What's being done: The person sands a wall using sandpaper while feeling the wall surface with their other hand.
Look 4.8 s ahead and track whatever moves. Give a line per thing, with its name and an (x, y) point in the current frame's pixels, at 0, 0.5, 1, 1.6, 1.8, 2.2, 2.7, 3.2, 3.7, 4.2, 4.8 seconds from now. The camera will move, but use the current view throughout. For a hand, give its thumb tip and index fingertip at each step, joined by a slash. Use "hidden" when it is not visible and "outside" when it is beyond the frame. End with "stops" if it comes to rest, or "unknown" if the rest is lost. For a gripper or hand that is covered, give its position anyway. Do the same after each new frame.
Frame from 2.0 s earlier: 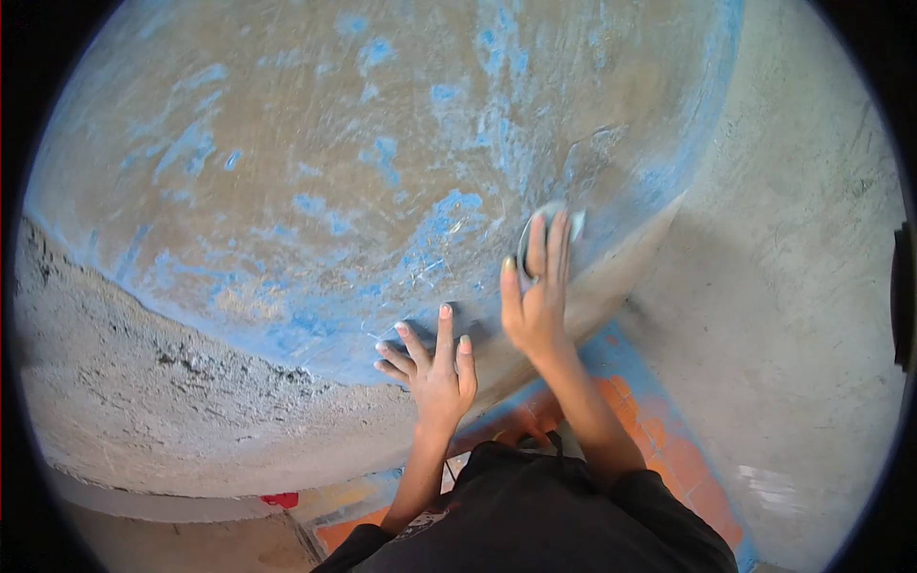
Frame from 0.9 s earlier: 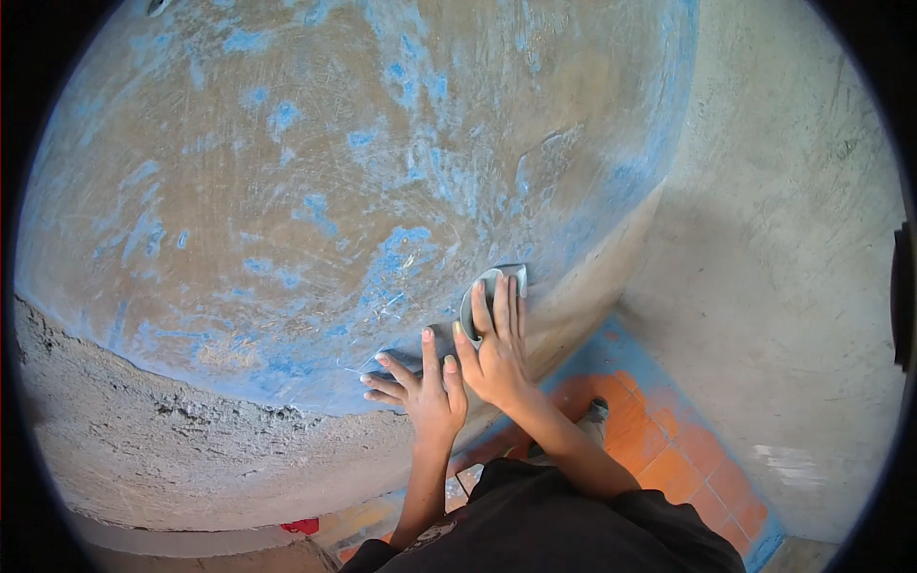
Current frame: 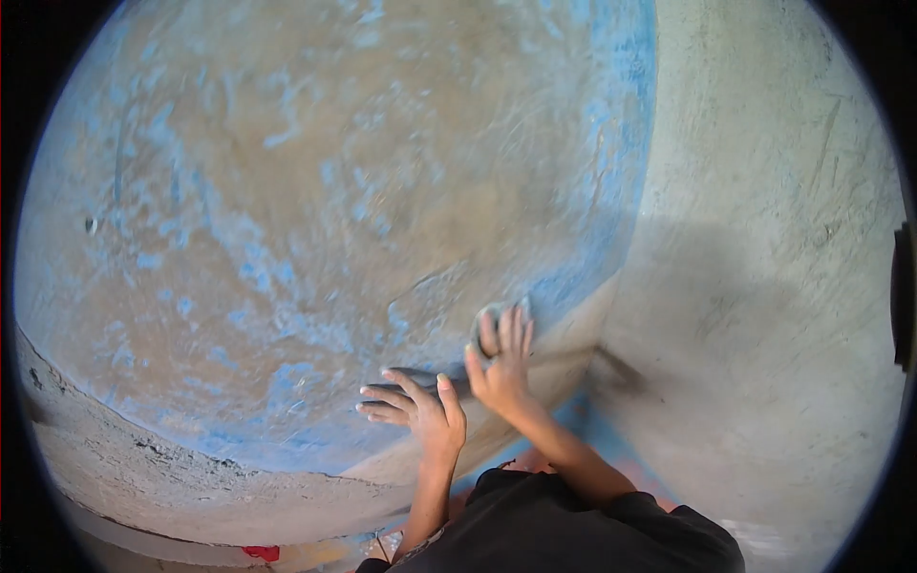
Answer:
folded grey-blue sandpaper: (502, 324) (565, 286) (580, 239) (509, 270) (439, 353) (399, 412) (389, 431) (387, 432) (409, 402) (387, 427) (394, 427)
left hand: (442, 381)/(383, 369) (476, 336)/(406, 346) (505, 335)/(456, 320) (377, 394)/(334, 377) (332, 426)/(293, 407) (324, 442)/(288, 424) (330, 444)/(298, 420) (331, 447)/(303, 418) stops
right hand: (470, 350)/(488, 311) (539, 312)/(558, 272) (548, 270)/(567, 227) (465, 314)/(491, 257) (404, 387)/(424, 337) (374, 426)/(394, 392) (364, 440)/(388, 412) (357, 446)/(383, 419) (373, 421)/(406, 387) (359, 450)/(381, 416) (363, 446)/(395, 413)

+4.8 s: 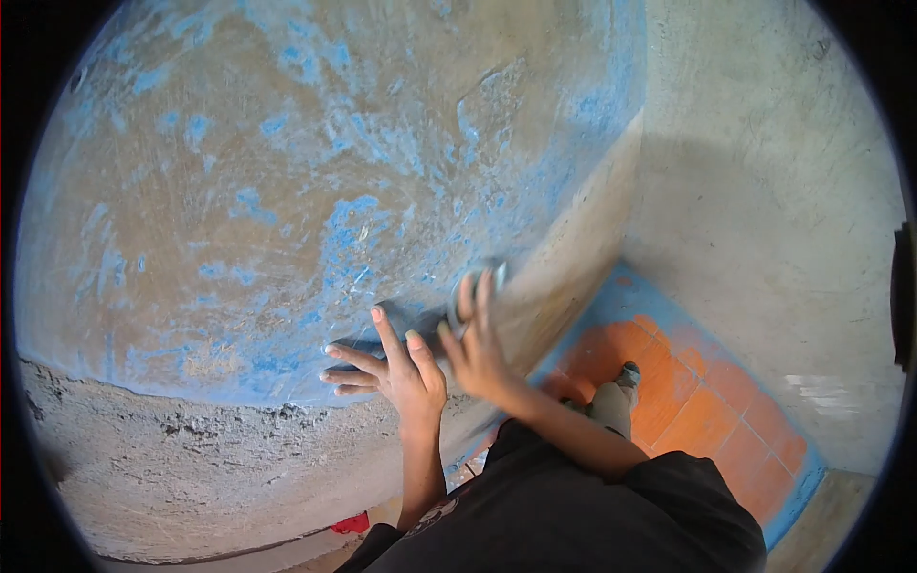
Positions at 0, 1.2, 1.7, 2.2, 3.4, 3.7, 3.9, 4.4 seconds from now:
folded grey-blue sandpaper: (476, 292) (625, 101) (636, 83) (625, 104) (605, 69) (495, 247) (495, 168) (384, 232)
left hand: (410, 340)/(372, 312) (541, 174)/(488, 150) (585, 135)/(550, 108) (586, 145)/(547, 122) (479, 245)/(438, 221) (438, 316)/(396, 294) unknown
right hand: (445, 329)/(473, 274) (605, 107)/(619, 94) (615, 93)/(626, 72) (599, 125)/(616, 92) (575, 92)/(597, 66) (467, 287)/(494, 222) (449, 232)/(486, 156) (372, 289)/(348, 240)

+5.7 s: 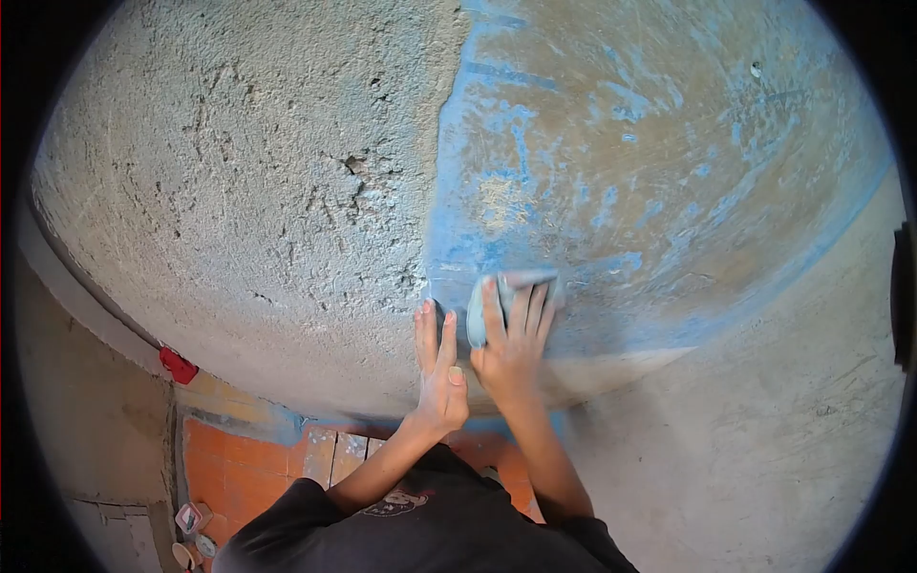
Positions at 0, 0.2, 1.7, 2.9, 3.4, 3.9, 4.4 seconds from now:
folded grey-blue sandpaper: (512, 301) (539, 309) (725, 299) (791, 148) (820, 92) (767, 83) (696, 108)
left hand: (458, 371)/(445, 312) (466, 372)/(453, 313) (670, 320)/(666, 285) (716, 133)/(737, 75) (664, 174)/(692, 110) (651, 192)/(674, 128) (630, 224)/(651, 167)
right hand: (483, 335)/(487, 286) (499, 331)/(531, 286) (710, 320)/(722, 291) (760, 182)/(794, 132) (760, 118)/(802, 58) (739, 128)/(745, 52) (689, 176)/(670, 103)

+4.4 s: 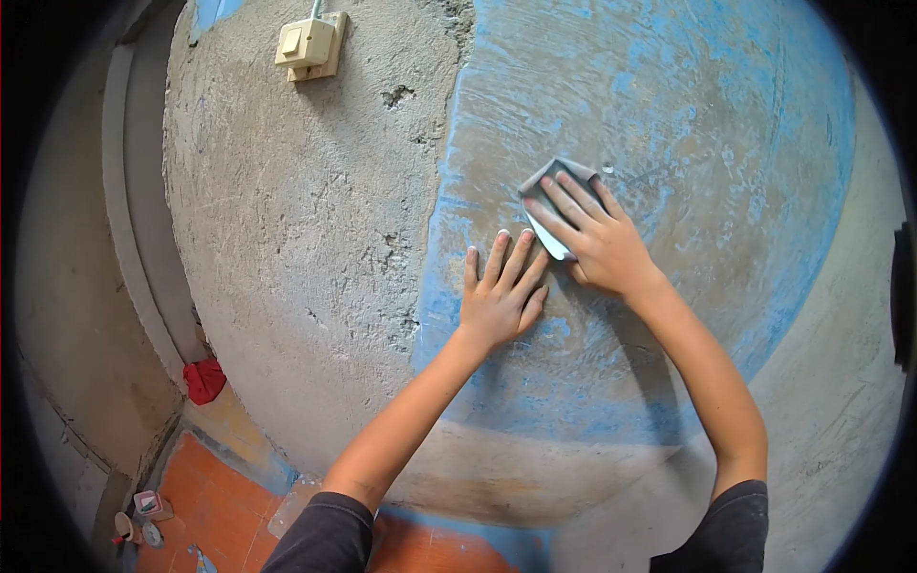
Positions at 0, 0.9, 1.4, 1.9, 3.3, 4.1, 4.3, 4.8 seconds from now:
folded grey-blue sandpaper: (559, 205) (560, 247) (567, 209) (595, 193) (733, 319) (751, 362) (700, 404) (666, 391)
left hand: (542, 288)/(546, 248) (524, 297)/(516, 254) (513, 298)/(492, 255) (514, 294)/(500, 254) (668, 334)/(660, 289) (689, 386)/(695, 355) (687, 393)/(692, 361) (605, 392)/(609, 361)
right hand: (570, 249)/(532, 205) (564, 284)/(537, 239) (545, 256)/(533, 197) (569, 244)/(563, 183) (701, 337)/(722, 304) (732, 361)/(751, 348) (680, 400)/(703, 388) (636, 398)/(665, 377)

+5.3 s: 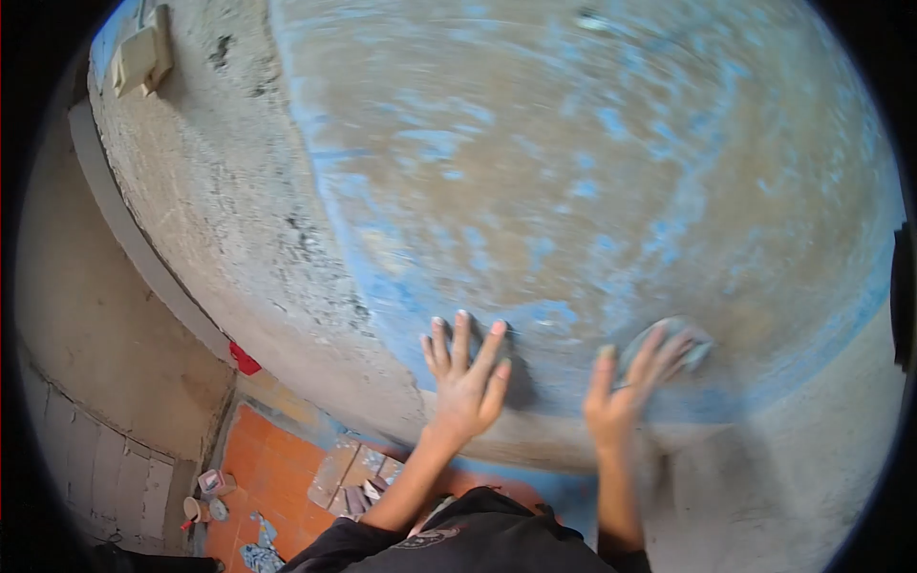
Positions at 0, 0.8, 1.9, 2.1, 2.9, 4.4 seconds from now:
folded grey-blue sandpaper: (665, 351) (506, 387) (685, 391) (729, 389) (752, 393) (696, 321)
left hand: (500, 368)/(493, 324) (437, 390)/(441, 344) (605, 405)/(606, 356) (660, 405)/(659, 360) (696, 392)/(697, 361) (535, 374)/(525, 332)
right hand: (603, 359)/(662, 325) (470, 389)/(510, 360) (658, 409)/(685, 382) (697, 404)/(729, 378) (722, 394)/(755, 373) (629, 343)/(662, 294)

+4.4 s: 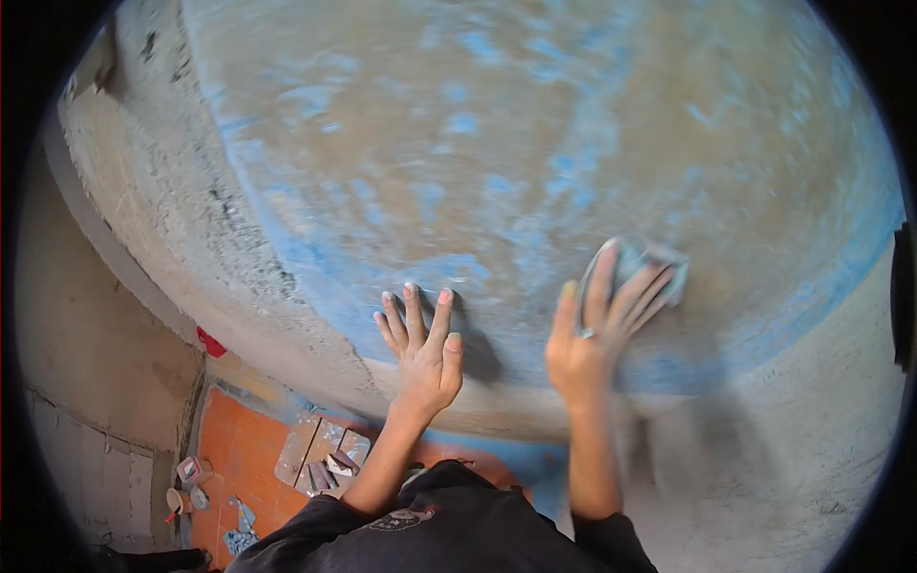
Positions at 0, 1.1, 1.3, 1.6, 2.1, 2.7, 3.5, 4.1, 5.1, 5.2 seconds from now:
folded grey-blue sandpaper: (633, 278) (526, 289) (441, 348) (571, 364) (636, 363) (719, 364) (756, 351) (775, 317) (444, 291) (409, 330)
left hand: (456, 337)/(445, 292) (338, 336)/(343, 280) (346, 335)/(349, 277) (388, 351)/(393, 293) (508, 371)/(507, 314) (650, 387)/(648, 344) (687, 387)/(683, 346) (644, 368)/(635, 326) (354, 334)/(346, 289) unknown
right hand: (557, 303)/(588, 246) (456, 284)/(512, 253) (406, 349)/(431, 325) (541, 351)/(585, 351) (604, 352)/(642, 343) (687, 353)/(722, 339) (729, 355)/(761, 330) (731, 324)/(774, 299) (399, 317)/(413, 264) (382, 353)/(384, 304)

